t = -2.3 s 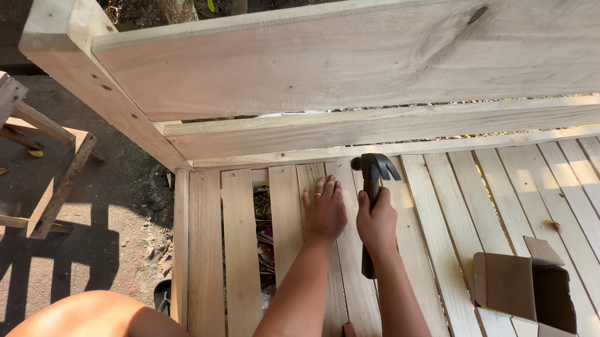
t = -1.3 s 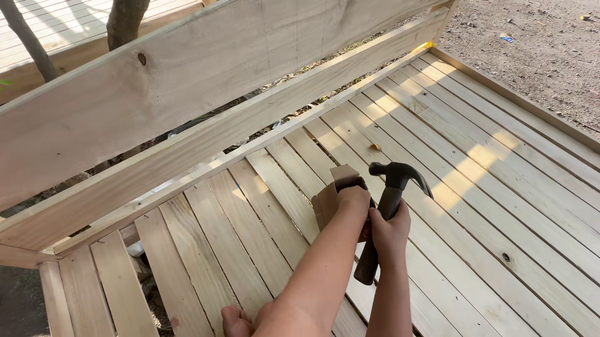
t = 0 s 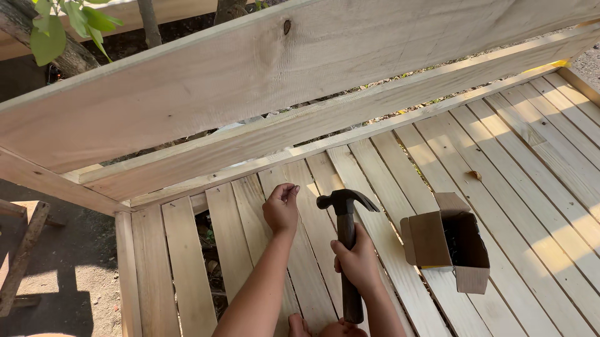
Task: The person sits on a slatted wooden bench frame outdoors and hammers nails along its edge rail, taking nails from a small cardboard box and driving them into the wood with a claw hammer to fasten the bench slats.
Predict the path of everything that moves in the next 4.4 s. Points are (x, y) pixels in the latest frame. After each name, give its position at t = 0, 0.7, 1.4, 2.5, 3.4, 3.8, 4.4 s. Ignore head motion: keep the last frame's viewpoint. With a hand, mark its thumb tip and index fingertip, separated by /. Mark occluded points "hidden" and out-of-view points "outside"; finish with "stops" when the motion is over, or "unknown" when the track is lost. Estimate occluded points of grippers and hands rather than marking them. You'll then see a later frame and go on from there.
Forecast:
claw hammer with dark handle: (346, 236) (339, 234) (329, 210) (314, 191) (438, 222) (466, 252) (468, 247)
small metal nail: (295, 188) (292, 168) (298, 171) (295, 172) hidden hidden hidden
left hand: (297, 187)/(294, 188) (293, 169)/(291, 171) (298, 173)/(297, 177) (287, 183)/(281, 164) (416, 198)/(419, 196) (429, 221)/(422, 224) (428, 225)/(425, 226)
right hand: (333, 241)/(341, 235) (326, 239)/(334, 234) (318, 210)/(326, 211) (304, 187)/(315, 188) (427, 217)/(434, 219) (458, 240)/(458, 250) (463, 234)/(463, 242)

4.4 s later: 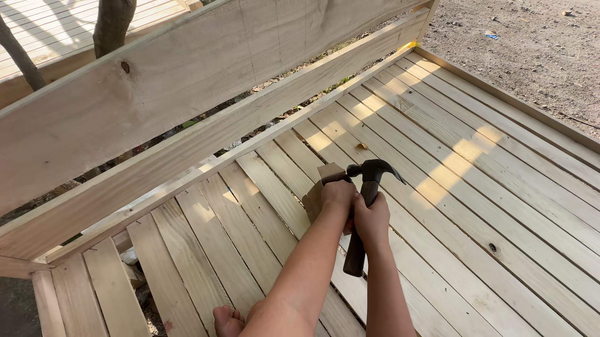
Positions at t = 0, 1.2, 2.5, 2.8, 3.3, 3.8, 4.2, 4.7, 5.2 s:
claw hammer with dark handle: (365, 202) (291, 215) (290, 197) (291, 198) (284, 195) (258, 179) (259, 181) (258, 183) (322, 194)
small metal nail: hidden (235, 195) (240, 172) (243, 173) (244, 175) (245, 173) (240, 172) hidden hidden
left hand: (348, 198)/(347, 199) (236, 193)/(233, 190) (240, 172)/(239, 173) (242, 173)/(241, 176) (244, 175)/(244, 177) (244, 176)/(246, 180) (239, 179)/(235, 178) (228, 193)/(228, 190) (310, 182)/(308, 179)
right hand: (357, 192)/(361, 200) (277, 216)/(287, 215) (281, 199)/(293, 198) (282, 199)/(294, 199) (273, 192)/(283, 194) (247, 180)/(258, 180) (248, 183)/(260, 183) (248, 180)/(261, 183) (307, 189)/(317, 188)

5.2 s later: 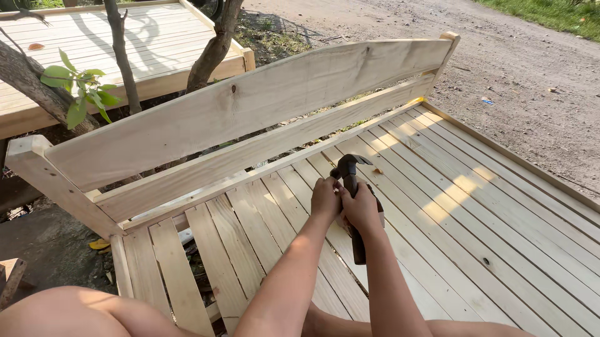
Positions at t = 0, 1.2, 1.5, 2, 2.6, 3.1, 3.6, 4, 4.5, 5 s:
claw hammer with dark handle: (352, 195) (437, 217) (451, 232) (445, 231) (442, 207) (361, 178) (314, 197) (316, 203) stops
small open cardboard box: (347, 217) (397, 195) (412, 207) stops
small metal nail: hidden hidden hidden hidden hidden (347, 182) (289, 174) (291, 179) stops
left hand: (340, 190)/(338, 188) (380, 197)/(377, 195) (415, 207)/(418, 207) (422, 222)/(422, 223) (429, 206)/(423, 209) (348, 184)/(349, 189) (291, 174)/(291, 174) (291, 179)/(291, 179) (290, 183)/(290, 184) (290, 184)/(290, 185)
right hand: (341, 189)/(349, 191) (425, 212)/(433, 216) (439, 225)/(446, 229) (434, 224)/(439, 228) (431, 198)/(439, 204) (348, 174)/(357, 177) (302, 196)/(311, 199) stops

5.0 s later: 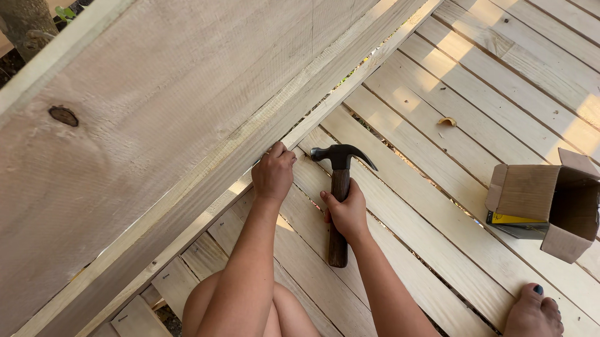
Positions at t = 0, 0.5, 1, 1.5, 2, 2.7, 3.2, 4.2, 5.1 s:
claw hammer with dark handle: (339, 191) (341, 189) (332, 190) (329, 187) (331, 183) (330, 179) (346, 192) outside (585, 248)
left hand: (292, 159)/(293, 161) (296, 160)/(291, 164) (296, 158)/(293, 162) (297, 159)/(294, 162) (297, 160)/(292, 163) (295, 164)/(289, 169) (303, 167)/(298, 168) (565, 204)/(571, 206) (487, 180)/(484, 182)
right hand: (322, 192)/(334, 188) (324, 190)/(335, 188) (319, 187)/(327, 188) (315, 182)/(328, 181) (318, 183)/(330, 177) (317, 180)/(329, 180) (333, 186)/(342, 189) (597, 260)/outside (568, 238)/(576, 235)

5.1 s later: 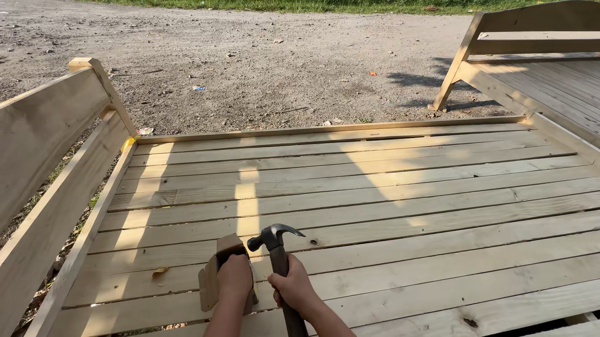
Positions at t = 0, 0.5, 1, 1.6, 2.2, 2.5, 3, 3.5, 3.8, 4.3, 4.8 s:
claw hammer with dark handle: (283, 271) (280, 273) (286, 266) (295, 262) (282, 265) (249, 280) outside outside outside outside outside
small metal nail: hidden hidden (263, 266) (271, 263) (260, 269) (223, 288) outside outside outside stops
left hand: (242, 267)/(245, 269) (240, 266)/(241, 267) (265, 258)/(266, 266) (275, 261)/(266, 272) (263, 272)/(267, 261) (217, 288)/(228, 278) outside outside outside outside outside
right hand: (270, 276)/(276, 268) (266, 277)/(275, 270) (269, 265)/(277, 257) (276, 261)/(284, 255) (264, 265)/(270, 258) (228, 287)/(236, 276) outside outside outside outside outside

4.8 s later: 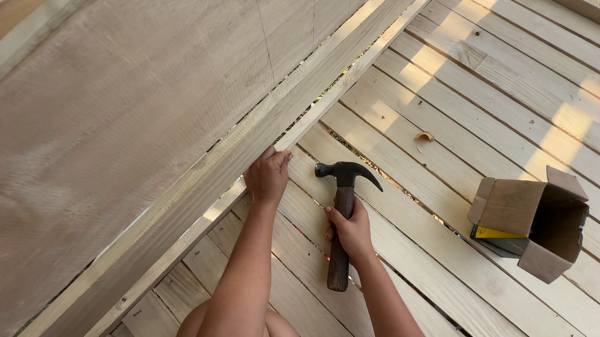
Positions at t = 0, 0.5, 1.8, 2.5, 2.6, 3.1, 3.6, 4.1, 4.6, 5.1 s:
claw hammer with dark handle: (343, 210) (344, 209) (326, 181) (389, 194) (420, 196) (569, 247) (540, 238) (534, 233) (536, 234) (532, 216)
left hand: (290, 156)/(287, 156) (291, 160)/(287, 162) (303, 168)/(285, 163) (347, 177)/(347, 172) (385, 175)/(386, 170) (531, 205)/(525, 202) (475, 194)/(472, 194) (480, 192)/(478, 192) (485, 194)/(482, 196) (522, 212)/(524, 165)
right hand: (326, 207)/(336, 205) (327, 207)/(338, 207) (314, 179)/(328, 176) (374, 181)/(382, 191) (405, 183)/(412, 192) (555, 235)/(558, 237) (523, 237)/(533, 229) (518, 230)/(528, 221) (520, 230)/(527, 223) (516, 202)/(518, 199)

